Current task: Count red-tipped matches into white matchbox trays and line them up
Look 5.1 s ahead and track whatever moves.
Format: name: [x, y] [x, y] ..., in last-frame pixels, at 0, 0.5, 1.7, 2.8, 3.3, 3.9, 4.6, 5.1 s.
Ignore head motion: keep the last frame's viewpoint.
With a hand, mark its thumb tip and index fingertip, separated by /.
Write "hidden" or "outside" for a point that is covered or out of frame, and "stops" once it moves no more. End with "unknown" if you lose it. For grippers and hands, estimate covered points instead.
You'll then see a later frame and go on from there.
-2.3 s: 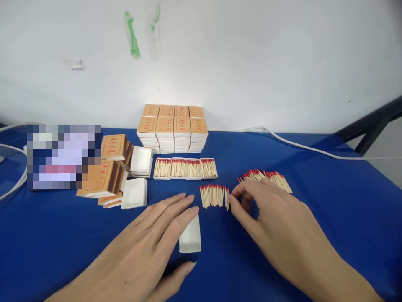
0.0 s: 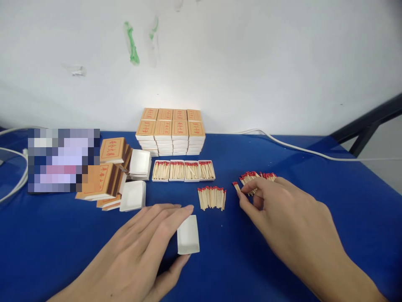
small bunch of red-tipped matches: [238, 190] [242, 189] [239, 187] [234, 193] [230, 195] [227, 197] stops
right hand: [244, 190]/[246, 198] [251, 191]/[252, 200] [242, 192]/[251, 199] [235, 193]/[240, 205] [228, 195]/[234, 205] [224, 195]/[234, 208] stops

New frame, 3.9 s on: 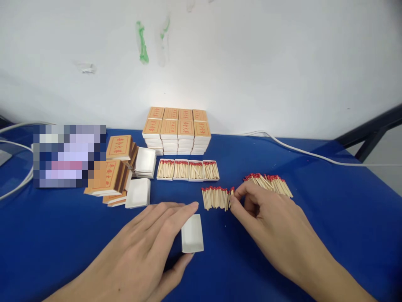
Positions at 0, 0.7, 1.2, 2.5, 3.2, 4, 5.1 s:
small bunch of red-tipped matches: hidden hidden hidden hidden [247, 183] [243, 186] [238, 192]
right hand: [229, 195]/[238, 209] [230, 193]/[236, 209] [230, 195]/[237, 210] [228, 195]/[233, 207] [252, 185]/[257, 192] [249, 188]/[252, 195] [239, 192]/[248, 206]

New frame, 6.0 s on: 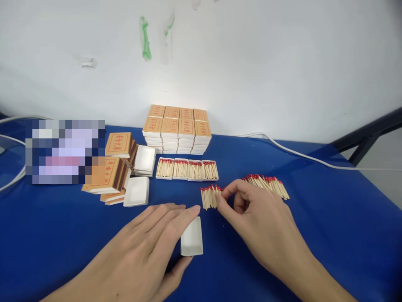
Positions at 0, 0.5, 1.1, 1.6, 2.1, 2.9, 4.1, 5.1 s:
single red-tipped match: hidden hidden hidden hidden [233, 186] [233, 186] [229, 190] [226, 193]
left hand: [185, 240]/[198, 212] [183, 243]/[197, 214] [181, 242]/[197, 213] [182, 254]/[199, 215] [199, 292]/[209, 212] [196, 275]/[203, 211] [194, 274]/[204, 216] [184, 258]/[200, 214]
right hand: [216, 194]/[225, 208] [218, 193]/[226, 207] [222, 190]/[228, 202] [231, 186]/[238, 204] [230, 189]/[227, 200] [238, 186]/[243, 190] [233, 187]/[236, 202] [231, 196]/[238, 208]

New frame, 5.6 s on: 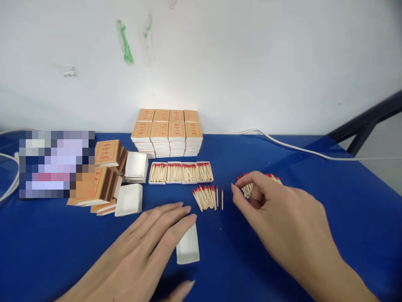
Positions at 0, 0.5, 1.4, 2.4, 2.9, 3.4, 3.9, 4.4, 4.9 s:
single red-tipped match: hidden hidden [237, 185] [222, 194] [223, 199] stops
left hand: [180, 266]/[195, 219] [179, 264]/[195, 219] [181, 257]/[194, 218] [181, 257]/[194, 219] [183, 256]/[198, 221] [182, 258]/[196, 220] [179, 261]/[196, 221] [189, 283]/[197, 217] [189, 278]/[202, 214]
right hand: [234, 188]/[239, 194] [249, 185]/[257, 199] [251, 191]/[255, 198] [223, 198]/[229, 213] [223, 195]/[232, 210] [222, 198]/[233, 214] [229, 189]/[237, 204] [223, 193]/[225, 207] [223, 193]/[224, 206]

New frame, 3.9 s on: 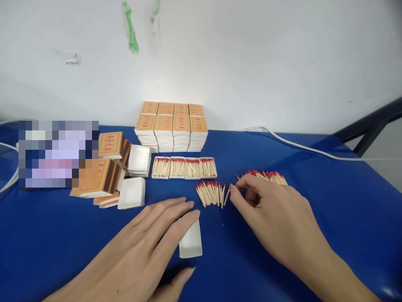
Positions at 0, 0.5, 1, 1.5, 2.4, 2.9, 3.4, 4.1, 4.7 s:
left hand: [182, 255]/[200, 215] [191, 276]/[201, 211] [192, 271]/[206, 209] [183, 258]/[198, 208] [182, 256]/[196, 208] [184, 256]/[197, 209] [184, 255]/[198, 209] stops
right hand: [233, 185]/[240, 201] [227, 189]/[229, 203] [228, 189]/[228, 202] [242, 184]/[248, 185] [246, 183]/[249, 182] [247, 183]/[249, 182] [244, 184]/[247, 180] [242, 183]/[245, 186] [253, 179]/[250, 182]

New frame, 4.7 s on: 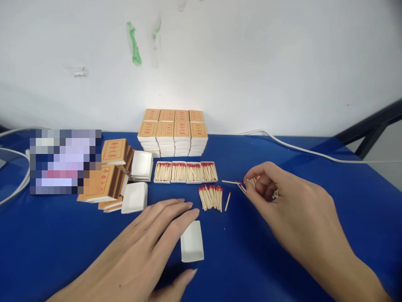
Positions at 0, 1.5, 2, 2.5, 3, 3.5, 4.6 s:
single red-tipped match: [231, 182] [245, 186] hidden hidden hidden hidden hidden
few red-tipped matches: hidden [245, 190] [244, 189] [235, 184] [235, 184] [238, 186] [235, 185]
left hand: [184, 257]/[199, 215] [184, 255]/[199, 212] [184, 257]/[198, 213] [184, 257]/[199, 212] [185, 261]/[199, 211] [188, 264]/[202, 214] [187, 265]/[203, 216]
right hand: [253, 183]/[251, 186] [248, 177]/[243, 182] [241, 181]/[244, 191] [229, 191]/[236, 205] [229, 191]/[230, 207] [239, 184]/[247, 191] [235, 183]/[245, 196]

